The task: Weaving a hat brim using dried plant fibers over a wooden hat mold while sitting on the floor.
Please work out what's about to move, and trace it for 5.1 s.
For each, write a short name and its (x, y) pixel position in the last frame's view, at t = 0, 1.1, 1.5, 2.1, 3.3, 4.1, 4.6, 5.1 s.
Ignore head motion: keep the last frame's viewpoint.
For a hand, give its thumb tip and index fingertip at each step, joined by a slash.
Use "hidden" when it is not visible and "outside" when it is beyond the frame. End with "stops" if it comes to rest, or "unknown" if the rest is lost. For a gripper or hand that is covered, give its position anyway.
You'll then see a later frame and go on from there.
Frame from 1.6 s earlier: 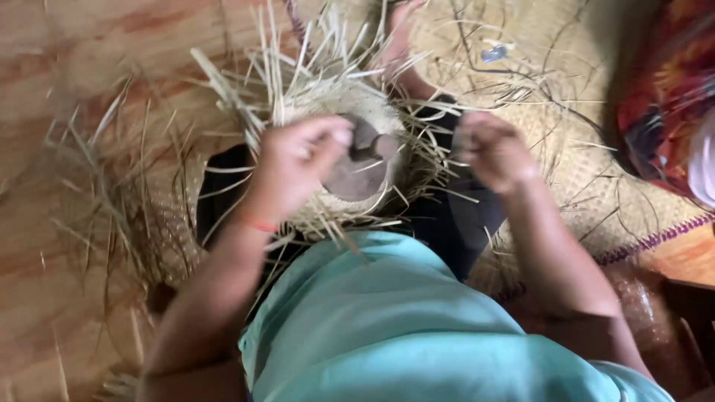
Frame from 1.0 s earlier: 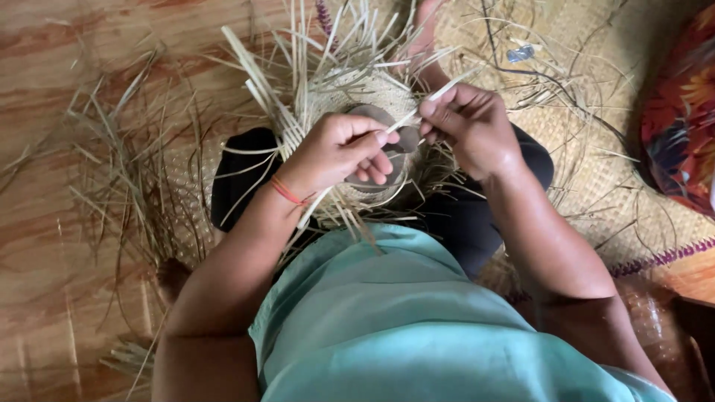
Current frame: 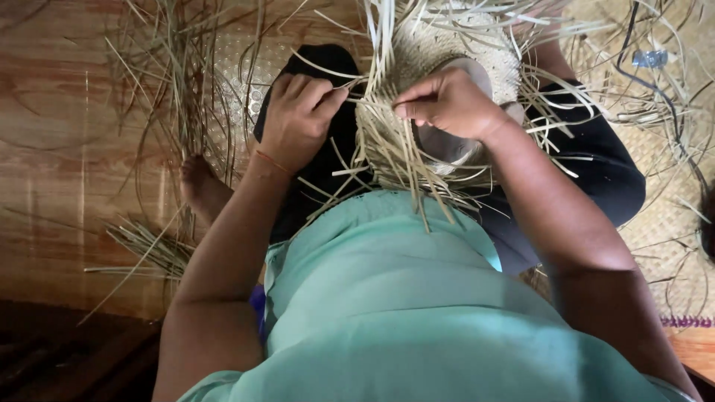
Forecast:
woven straw hat on wooden mold: (445, 95) (430, 91) (436, 91) (432, 90) (443, 101) stops
left hand: (336, 101)/(345, 89) (346, 94)/(354, 86) (336, 87)/(339, 76) (344, 100)/(347, 91) (354, 100)/(355, 99) (358, 107)/(361, 96) (358, 106)/(359, 97) (360, 100)/(365, 102)
right hand: (402, 110)/(396, 104) (398, 98)/(395, 93) (384, 88)/(383, 92) (377, 97)/(375, 94) (444, 72)/(445, 66) (377, 106)/(362, 93) (370, 102)/(367, 86) (395, 106)/(369, 111)

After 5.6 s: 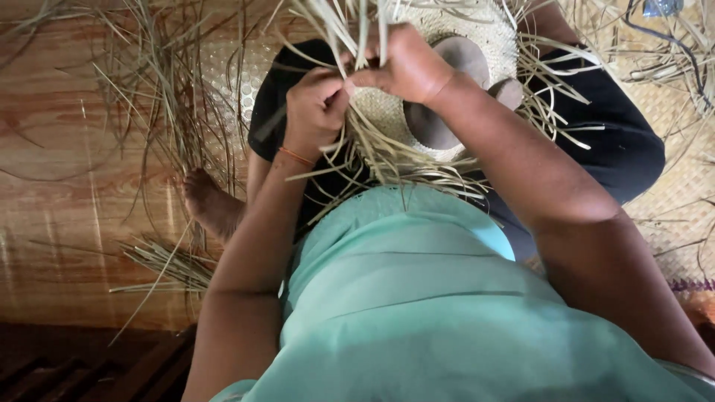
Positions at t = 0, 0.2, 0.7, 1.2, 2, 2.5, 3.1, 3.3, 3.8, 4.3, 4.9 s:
left hand: (348, 89)/(350, 80) (345, 94)/(350, 87) (350, 77)/(354, 88) (358, 84)/(357, 83) (359, 80)/(358, 83) (359, 82)/(358, 79) (362, 73)/(354, 93) (366, 76)/(359, 83) (364, 76)/(367, 68) (370, 77)/(365, 74) (369, 71)/(365, 75)
right hand: (352, 78)/(350, 63) (357, 86)/(359, 63) (379, 94)/(362, 93) (370, 61)/(368, 54) (380, 78)/(370, 75) (375, 75)/(372, 60) (382, 86)/(368, 86) (379, 69)/(380, 70) (382, 77)/(378, 70) (393, 61)/(387, 63) (387, 87)/(378, 86)

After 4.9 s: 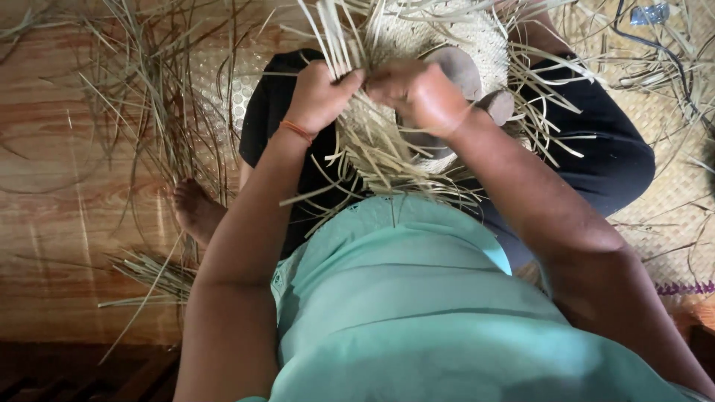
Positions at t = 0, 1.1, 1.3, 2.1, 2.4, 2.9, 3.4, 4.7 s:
left hand: (359, 81)/(355, 85) (358, 78)/(361, 88) (352, 72)/(345, 103) (352, 93)/(356, 97) (350, 92)/(357, 88) (349, 94)/(354, 92) (348, 92)/(354, 85) (347, 85)/(355, 88)
right hand: (377, 96)/(368, 95) (400, 79)/(388, 63) (380, 92)/(385, 99) (385, 92)/(358, 78) (357, 55)/(360, 56) (375, 83)/(373, 84) (372, 71)/(376, 80) (373, 89)/(358, 58)

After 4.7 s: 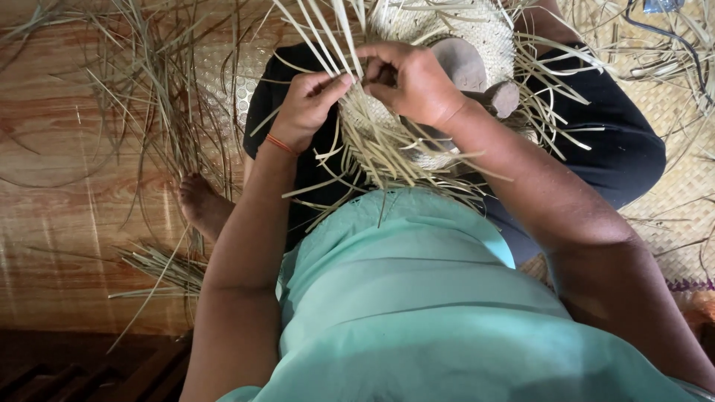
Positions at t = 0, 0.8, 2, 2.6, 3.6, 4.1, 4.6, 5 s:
left hand: (348, 82)/(356, 86) (349, 92)/(356, 86) (346, 76)/(328, 110) (348, 79)/(332, 109) (344, 83)/(346, 90) (349, 82)/(343, 96) (352, 78)/(346, 110) (370, 91)/(372, 99)
right hand: (374, 86)/(358, 56) (368, 102)/(375, 99) (379, 85)/(378, 67) (394, 71)/(400, 80) (394, 226)/(399, 228) (413, 183)/(417, 190) (714, 131)/(698, 84) (356, 159)/(392, 71)

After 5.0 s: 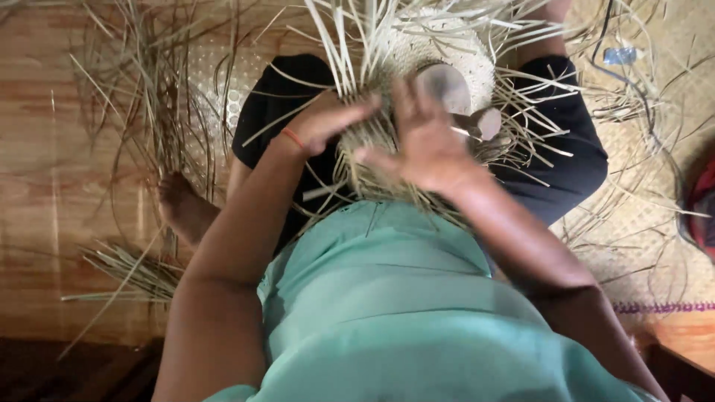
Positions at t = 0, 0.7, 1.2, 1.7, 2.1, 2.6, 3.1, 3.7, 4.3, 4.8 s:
left hand: (373, 99)/(370, 108) (378, 110)/(365, 94) (373, 108)/(367, 94) (376, 107)/(369, 87) (371, 106)/(364, 86) (372, 103)/(363, 83) (372, 101)/(364, 89) (367, 100)/(363, 91) (358, 86)/(362, 86) (342, 116)/(337, 110)
right hand: (354, 162)/(394, 82) (359, 199)/(375, 147) (386, 82)/(379, 84) (365, 92)/(362, 82) (364, 86)/(377, 95) (370, 84)/(375, 99) (423, 22)/(412, 14) (374, 72)/(380, 69) (345, 68)/(348, 40) (282, 159)/(269, 145)

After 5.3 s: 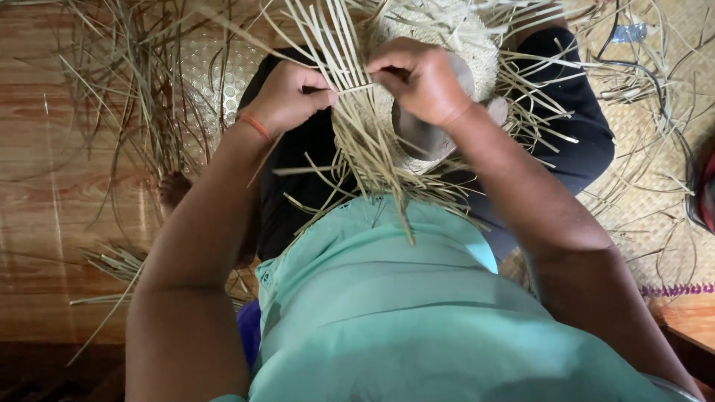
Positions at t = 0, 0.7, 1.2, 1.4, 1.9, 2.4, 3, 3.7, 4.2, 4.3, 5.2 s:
left hand: (330, 101)/(335, 96) (327, 91)/(324, 97) (326, 91)/(319, 98) (327, 90)/(316, 102) (327, 92)/(326, 99) (322, 98)/(315, 110) (328, 86)/(335, 95) (336, 86)/(328, 109) (334, 91)/(339, 85) stops
right hand: (372, 76)/(365, 70) (385, 119)/(369, 62) (380, 121)/(366, 71) (370, 110)/(352, 75) (339, 98)/(337, 89) (344, 86)/(339, 76) (344, 82)/(337, 71) (348, 92)/(345, 89) (330, 57)/(341, 48) (339, 84)/(349, 70) (350, 88)/(353, 87)

